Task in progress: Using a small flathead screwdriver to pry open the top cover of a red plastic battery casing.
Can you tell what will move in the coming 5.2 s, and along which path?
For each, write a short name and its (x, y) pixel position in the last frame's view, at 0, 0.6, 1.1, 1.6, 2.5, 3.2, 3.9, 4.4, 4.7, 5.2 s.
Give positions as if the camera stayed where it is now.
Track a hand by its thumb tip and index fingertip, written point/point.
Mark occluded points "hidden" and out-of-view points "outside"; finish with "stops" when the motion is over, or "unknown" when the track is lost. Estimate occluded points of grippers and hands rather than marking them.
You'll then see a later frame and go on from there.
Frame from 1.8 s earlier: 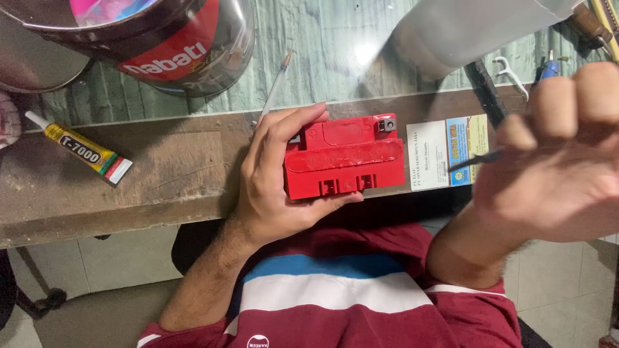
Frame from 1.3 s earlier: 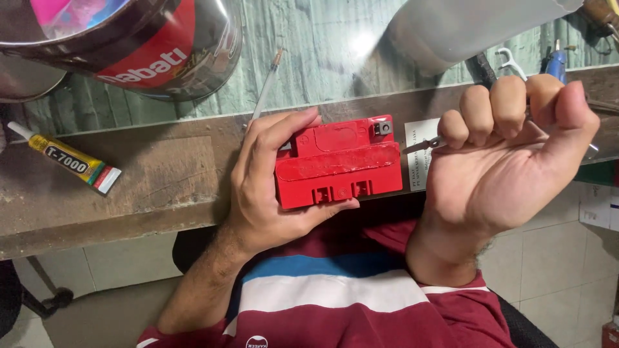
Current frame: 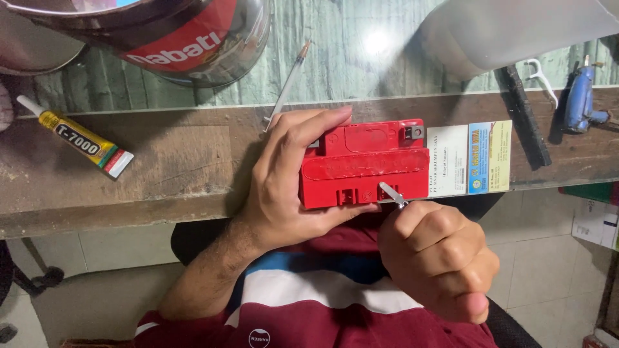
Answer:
small flat metal prying tool: (402, 202) (387, 199) (379, 196) (383, 192) (396, 199) (406, 189) (424, 188) (426, 176) (432, 184) (442, 175)
left hand: (379, 203)/(336, 116) (372, 195)/(338, 114) (356, 191)/(340, 118) (369, 189)/(338, 117) (373, 194)/(336, 116) (373, 197)/(340, 115) (377, 200)/(341, 115) (376, 203)/(339, 117) stops
right hand: (479, 302)/(440, 286) (414, 301)/(392, 281) (356, 284)/(367, 265) (377, 295)/(406, 280) (397, 299)/(392, 278) (413, 280)/(427, 271) (446, 280)/(445, 268) (489, 253)/(496, 261) (463, 275)/(454, 265) (523, 231)/(516, 223)

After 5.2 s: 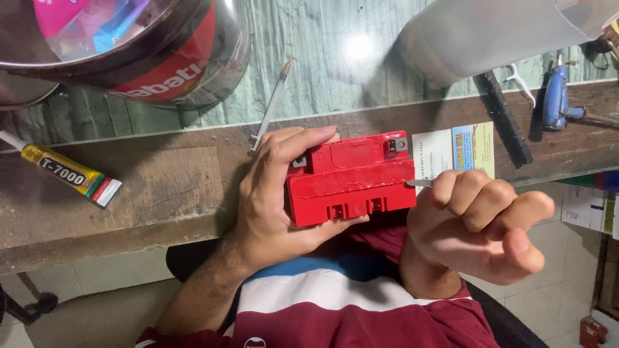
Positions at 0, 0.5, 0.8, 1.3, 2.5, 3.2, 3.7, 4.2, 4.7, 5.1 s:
small flat metal prying tool: (428, 183) (450, 186) (438, 179) (438, 180) (432, 180) (436, 188) (450, 168) (439, 164) (434, 164) (427, 164)
right hand: (509, 234)/(502, 226) (532, 250)/(501, 256) (513, 246)/(493, 246) (507, 245)/(492, 245) (543, 230)/(501, 236) (515, 272)/(512, 251) (582, 180)/(522, 213) (574, 165)/(517, 198) (559, 150)/(512, 188) (535, 143)/(500, 183)

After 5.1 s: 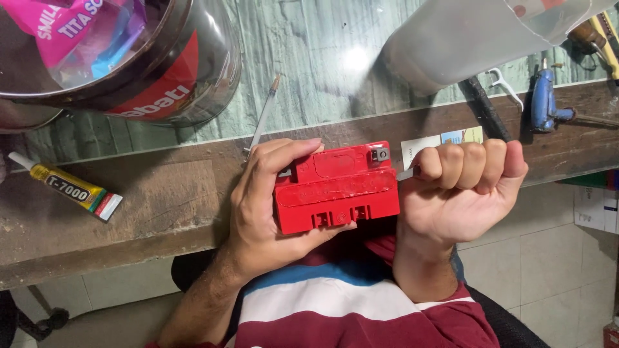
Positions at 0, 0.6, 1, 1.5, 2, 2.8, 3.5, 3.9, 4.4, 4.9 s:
small flat metal prying tool: (412, 172) (417, 173) (418, 182) (416, 188) (413, 194) (439, 237) (470, 196) (424, 197) (406, 189) (403, 188)
right hand: (514, 149)/(482, 188) (497, 138)/(480, 182) (529, 189)/(484, 219) (513, 225)/(464, 246) (511, 230)/(462, 250) (422, 293)/(435, 262) (463, 212)/(471, 182) (427, 199)/(425, 225) (408, 188)/(440, 231) (409, 187)/(457, 234)

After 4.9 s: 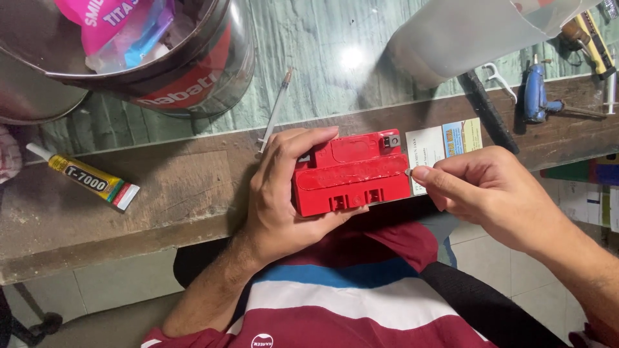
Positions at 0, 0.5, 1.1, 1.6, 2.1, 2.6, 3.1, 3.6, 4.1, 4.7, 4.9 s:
left hand: (366, 207)/(328, 135) (363, 203)/(332, 130) (363, 203)/(328, 130) (366, 206)/(330, 130) (366, 208)/(327, 129) (367, 208)/(327, 129) (365, 205)/(329, 121) (367, 207)/(326, 124) (365, 209)/(327, 134) stops
right hand: (415, 171)/(460, 213) (415, 172)/(451, 207) (414, 170)/(457, 208) (414, 172)/(437, 208) (417, 161)/(467, 194) (416, 168)/(462, 204) (413, 165)/(459, 187) (413, 168)/(466, 197) (413, 164)/(460, 183) (413, 167)/(470, 193) (411, 167)/(465, 196)

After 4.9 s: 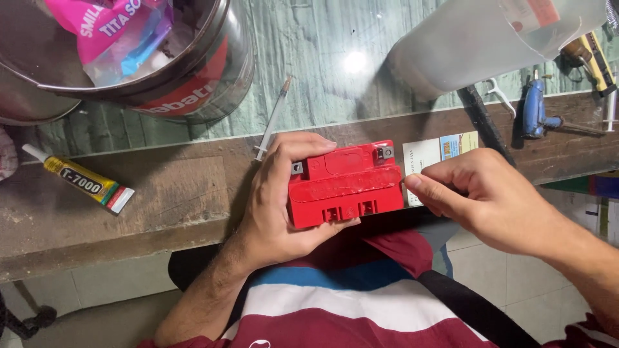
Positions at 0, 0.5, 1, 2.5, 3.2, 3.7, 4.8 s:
small flat metal prying tool: (404, 181) (404, 175) (408, 165) (407, 172) (405, 175) (405, 176) (402, 185)
right hand: (407, 179)/(460, 212) (409, 175)/(455, 197) (413, 163)/(437, 207) (412, 170)/(445, 188) (408, 170)/(456, 174) (409, 170)/(462, 182) (412, 184)/(451, 223)

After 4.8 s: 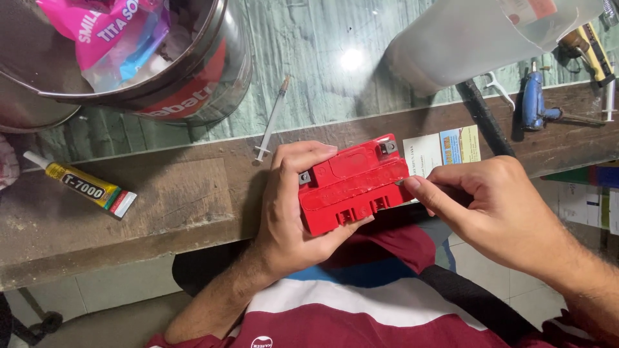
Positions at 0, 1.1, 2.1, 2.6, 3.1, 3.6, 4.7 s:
small flat metal prying tool: (402, 183) (426, 168) (427, 165) (410, 190) (413, 198) (419, 185) (405, 187)
left hand: (371, 219)/(327, 156) (362, 228)/(337, 156) (344, 226)/(284, 126) (382, 244)/(322, 135) (376, 244)/(323, 135) stops
right hand: (412, 182)/(452, 219) (431, 167)/(490, 189) (394, 191)/(432, 193) (391, 211)/(401, 204) (392, 213)/(410, 222) (399, 193)/(418, 208) (385, 198)/(405, 209)

